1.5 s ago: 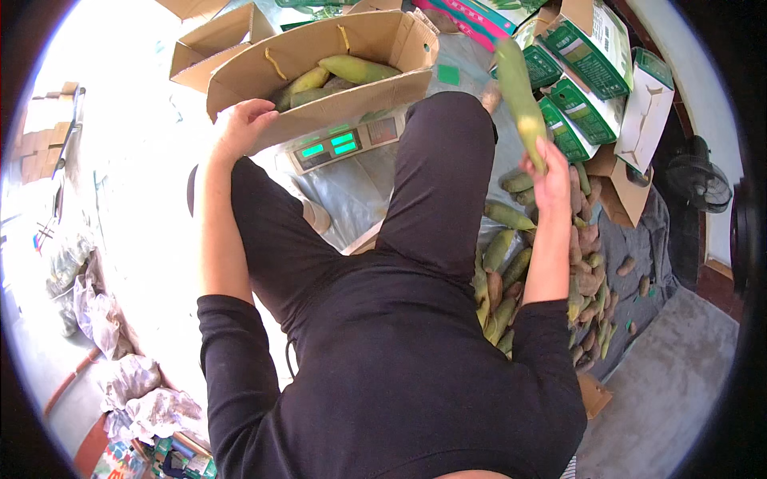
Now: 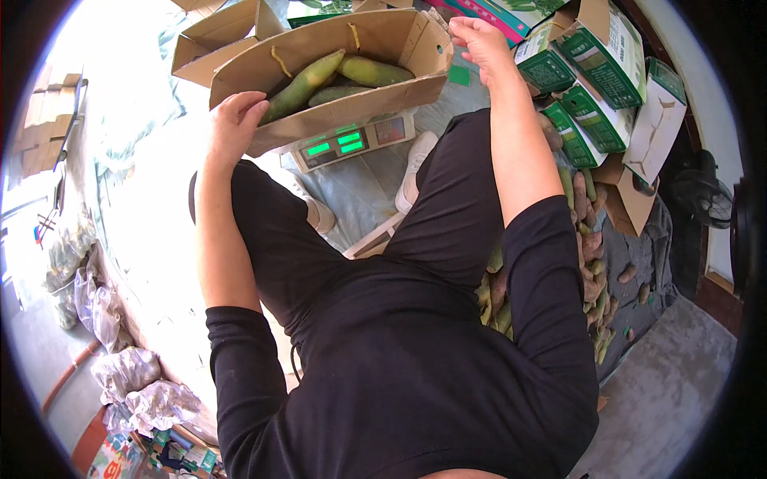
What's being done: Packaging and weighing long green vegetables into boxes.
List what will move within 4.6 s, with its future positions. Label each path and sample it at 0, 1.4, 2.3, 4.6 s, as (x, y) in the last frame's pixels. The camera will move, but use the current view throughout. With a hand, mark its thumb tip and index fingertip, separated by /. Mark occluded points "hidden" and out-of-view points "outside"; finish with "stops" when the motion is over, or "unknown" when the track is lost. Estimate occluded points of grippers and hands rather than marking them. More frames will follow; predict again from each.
open cardboard box with yellow handles: (330, 74) (328, 75) (202, 203) hidden
left hand: (264, 106)/(263, 98) (229, 105)/(226, 104) (171, 277)/(175, 268) (266, 315)/(259, 307)
right hand: (451, 21)/(451, 22) (434, 42)/(438, 38) (214, 127)/(233, 98) (389, 81)/(388, 66)

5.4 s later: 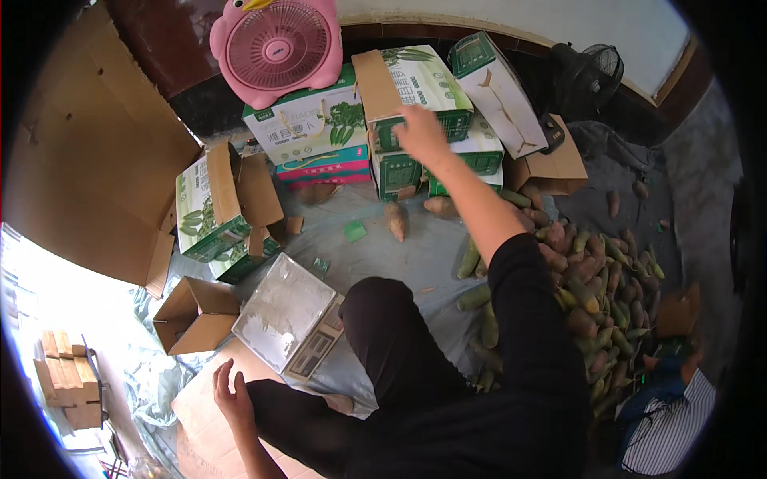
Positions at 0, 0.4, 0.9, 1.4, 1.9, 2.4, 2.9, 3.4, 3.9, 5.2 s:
green and white carton with yellow handles: (497, 93) (496, 77) (503, 87) (521, 162) (532, 214) (503, 223) (331, 217) (261, 289) (266, 287) (264, 313)
white and green printed carton with brown flap: hidden hidden hidden (641, 460) (641, 460) (641, 460) (641, 460) (641, 460) (641, 460) (543, 262)
left hand: (237, 377)/(231, 364) (247, 370)/(238, 359) (250, 368)/(240, 357) (245, 377)/(236, 365) (242, 383)/(232, 371) (248, 383)/(238, 372) (242, 381)/(235, 371) (228, 365)/(222, 352) (275, 352)/(249, 332) (257, 368)/(255, 367)
right hand: (396, 129)/(397, 114) (467, 76)/(473, 56) (512, 121)/(522, 107) (525, 241)/(533, 219) (498, 240)/(508, 228) (497, 228)/(499, 225) (343, 208)/(340, 202) (241, 351)/(243, 331) (292, 307)/(291, 304) (561, 264)/(566, 256)

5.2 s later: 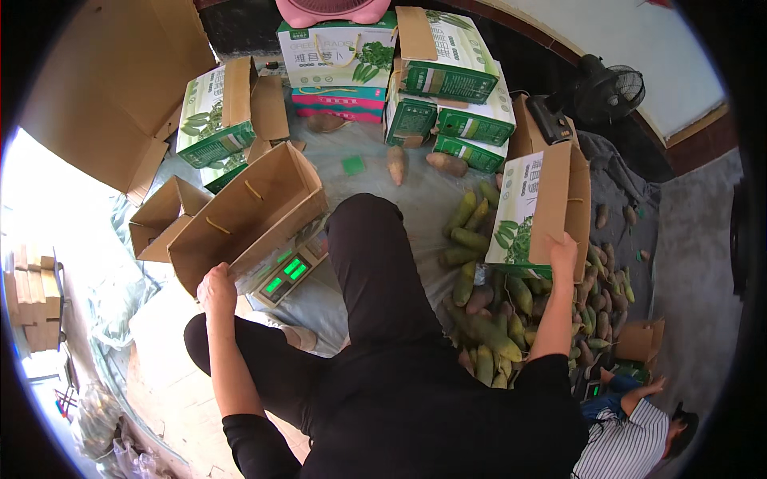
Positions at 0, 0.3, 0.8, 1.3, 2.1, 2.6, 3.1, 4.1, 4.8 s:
white and green printed carton with brown flap: (539, 213) (549, 142) (485, 16) (460, 42) stops
long green radish with thin root: hidden hidden hidden hidden (448, 269) (457, 268) (461, 270) (438, 199) (242, 224)
left hand: (229, 277)/(227, 277) (229, 278)/(227, 276) (227, 284)/(226, 281) (227, 279)/(225, 278) (228, 278)/(225, 272) (234, 280)/(232, 275) (235, 279)/(233, 275) (212, 369)/(220, 362) (189, 368)/(194, 359)
right hand: (547, 237)/(553, 232) (587, 201)/(588, 190) (554, 29)/(557, 30) (488, 115)/(498, 103) (452, 273)/(447, 256) (462, 273)/(458, 261) (464, 278)/(462, 261) (452, 225)/(451, 204) (279, 216)/(258, 200)

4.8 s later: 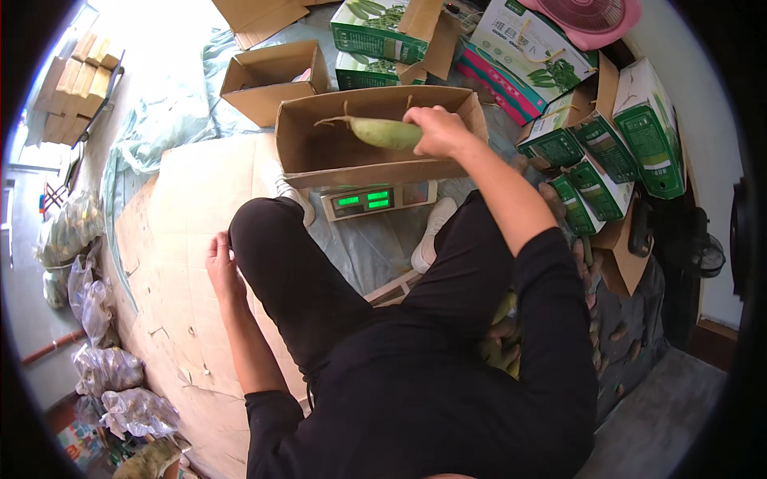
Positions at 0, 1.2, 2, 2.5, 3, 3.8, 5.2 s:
long green radish with thin root: (383, 133) hidden (410, 158) stops
thick green radish: hidden hidden hidden (522, 300) (547, 188) (429, 131) (429, 131)
brownish green radish: hidden hidden hidden (508, 304) (508, 304) (508, 304) (504, 270)
left hand: (221, 235)/(231, 228) (337, 171)/(335, 156) (339, 175)/(337, 163) (345, 184)/(344, 180) (347, 181)/(342, 177) (345, 175)/(340, 168) (353, 177)/(350, 174)
right hand: (421, 151)/(409, 122) (503, 311)/(510, 310) (487, 320)/(493, 305) (530, 292)/(531, 294) (588, 218)/(576, 192) (506, 271)/(510, 264) (492, 276)/(509, 272)

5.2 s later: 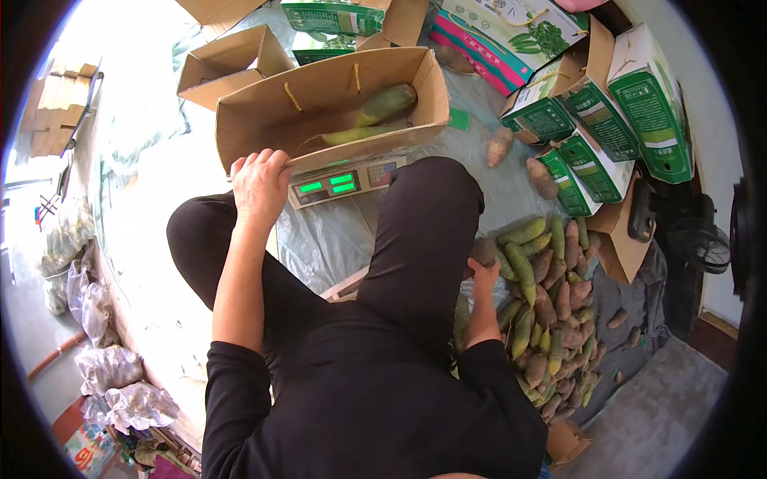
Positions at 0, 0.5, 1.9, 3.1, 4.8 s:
brownish green radish: (482, 254) (512, 111) (312, 124) stops
dark green radish: hidden hidden (487, 321) (505, 167) hidden
right hand: (472, 259)/(492, 254) (500, 139)/(540, 96) (474, 311)/(481, 310) (495, 191)/(514, 146) (450, 333)/(469, 322)

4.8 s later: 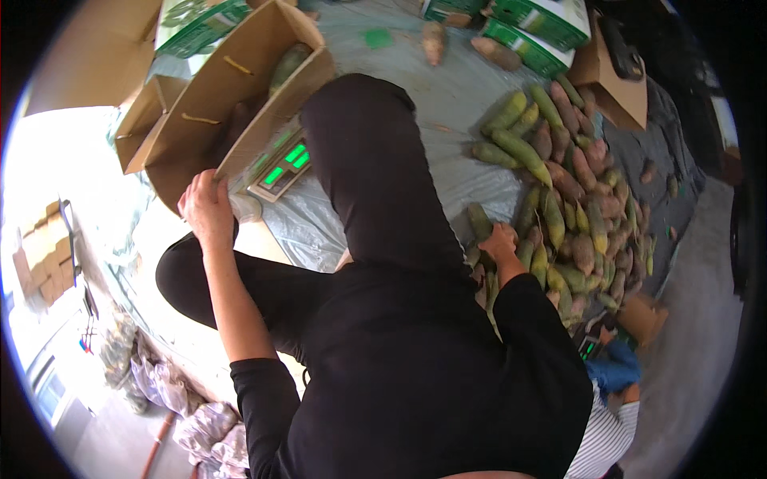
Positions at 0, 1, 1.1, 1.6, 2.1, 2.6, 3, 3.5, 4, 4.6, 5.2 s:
green and white carton with yellow handles: (237, 105) (227, 111) (226, 112) (230, 109) (238, 117) (236, 115) (239, 115) (243, 104) (225, 109) (221, 119) (229, 122)
long green radish: (482, 228) (439, 66) (403, 34) (227, 137) stops
yellowish green radish: hidden hidden hidden hidden hidden hidden hidden (500, 262) (473, 99) (227, 121) (227, 121)
left hand: (222, 179)/(214, 173) (223, 178)/(218, 176) (224, 180)/(219, 177) (220, 180)/(214, 173) (220, 175)/(208, 169) (217, 174)/(204, 168) (223, 175)/(212, 167) (227, 172)/(220, 159) (214, 180)/(206, 170) (207, 176)/(199, 170) (200, 179)/(193, 174)
right hand: (481, 247)/(496, 226) (448, 106)/(460, 78) (413, 70)/(421, 31) (302, 46)/(300, 13) (506, 196)/(512, 190) (516, 253)/(527, 243) (492, 269)/(502, 258) (486, 265)/(500, 254) (464, 107)/(478, 70) (250, 63)/(222, 19) (507, 222)/(517, 212)

